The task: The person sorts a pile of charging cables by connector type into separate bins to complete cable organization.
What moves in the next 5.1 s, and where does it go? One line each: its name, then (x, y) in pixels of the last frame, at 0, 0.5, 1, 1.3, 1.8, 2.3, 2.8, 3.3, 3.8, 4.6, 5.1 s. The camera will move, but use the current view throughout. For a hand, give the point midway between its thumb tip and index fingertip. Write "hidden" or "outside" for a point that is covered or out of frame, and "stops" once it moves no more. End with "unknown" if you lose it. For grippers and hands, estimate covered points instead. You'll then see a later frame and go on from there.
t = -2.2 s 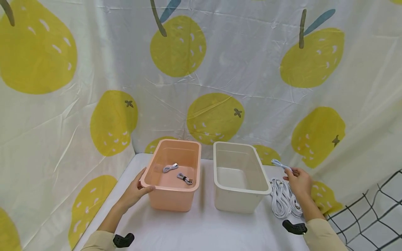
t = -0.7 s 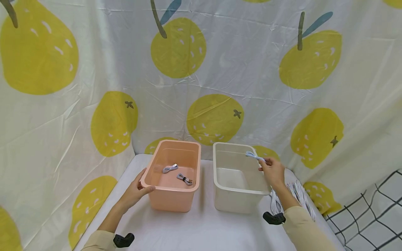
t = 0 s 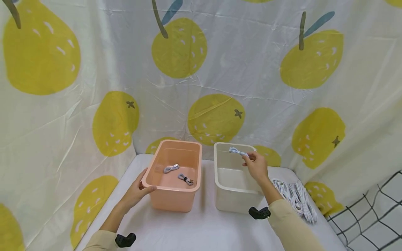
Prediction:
small light blue cable bundle: (239, 153) (221, 151) (210, 153) (204, 155) (199, 153) (176, 169) stops
left hand: (154, 178) (155, 178) (155, 178) (155, 178) (155, 178) (155, 177) (155, 177) (154, 172) (164, 159) unknown
right hand: (248, 156) (230, 155) (218, 156) (212, 157) (206, 152) (204, 151) (206, 151) (209, 151) (214, 152) (230, 152) (244, 154)

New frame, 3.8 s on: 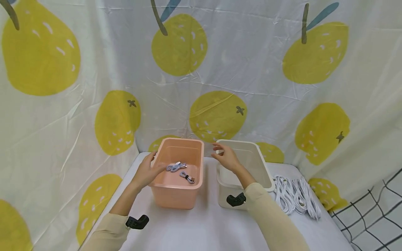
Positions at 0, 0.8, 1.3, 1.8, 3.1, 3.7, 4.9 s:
right hand: (216, 149) (231, 150) (245, 152) (263, 155) (296, 189) (295, 203) (298, 206)

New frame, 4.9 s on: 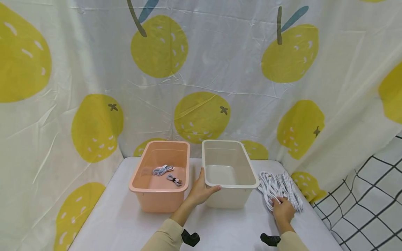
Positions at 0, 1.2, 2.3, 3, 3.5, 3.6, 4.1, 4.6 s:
coiled white cable: (269, 191) (270, 185) (274, 162) (261, 154) (250, 154) (246, 152) (236, 152) (214, 179)
right hand: (282, 201) (289, 188) (291, 166) (277, 157) (265, 153) (262, 153) (250, 153) (233, 155)

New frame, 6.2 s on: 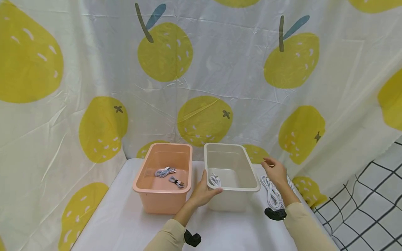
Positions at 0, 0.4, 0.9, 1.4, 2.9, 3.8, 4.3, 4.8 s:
coiled white cable: hidden (272, 192) (272, 192) (269, 187) (272, 178) (269, 165) (264, 159) (255, 155)
right hand: (268, 161) (276, 168) (275, 180) (272, 196) (281, 183) (279, 173) (275, 167) (267, 163)

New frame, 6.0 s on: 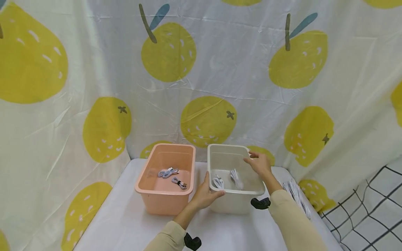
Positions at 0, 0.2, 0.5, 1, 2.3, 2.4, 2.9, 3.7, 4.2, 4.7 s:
coiled white cable: hidden hidden hidden hidden (299, 199) (299, 199) (299, 199) (298, 196) (300, 195) (299, 186)
right hand: (251, 156) (252, 156) (255, 158) (265, 164) (300, 191) (302, 194) (306, 204) (308, 214) (313, 209) (312, 200)

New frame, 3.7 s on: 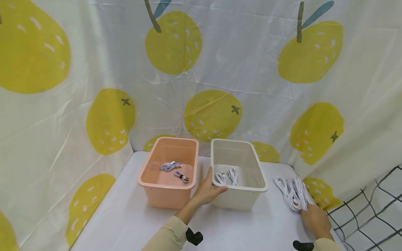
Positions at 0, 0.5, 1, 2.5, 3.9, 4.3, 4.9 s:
coiled white cable: (302, 195) (305, 194) (304, 185) (279, 159) (247, 155) (231, 175) (231, 175)
right hand: (312, 212) (317, 208) (317, 199) (297, 172) (264, 162) (249, 161) (253, 163)

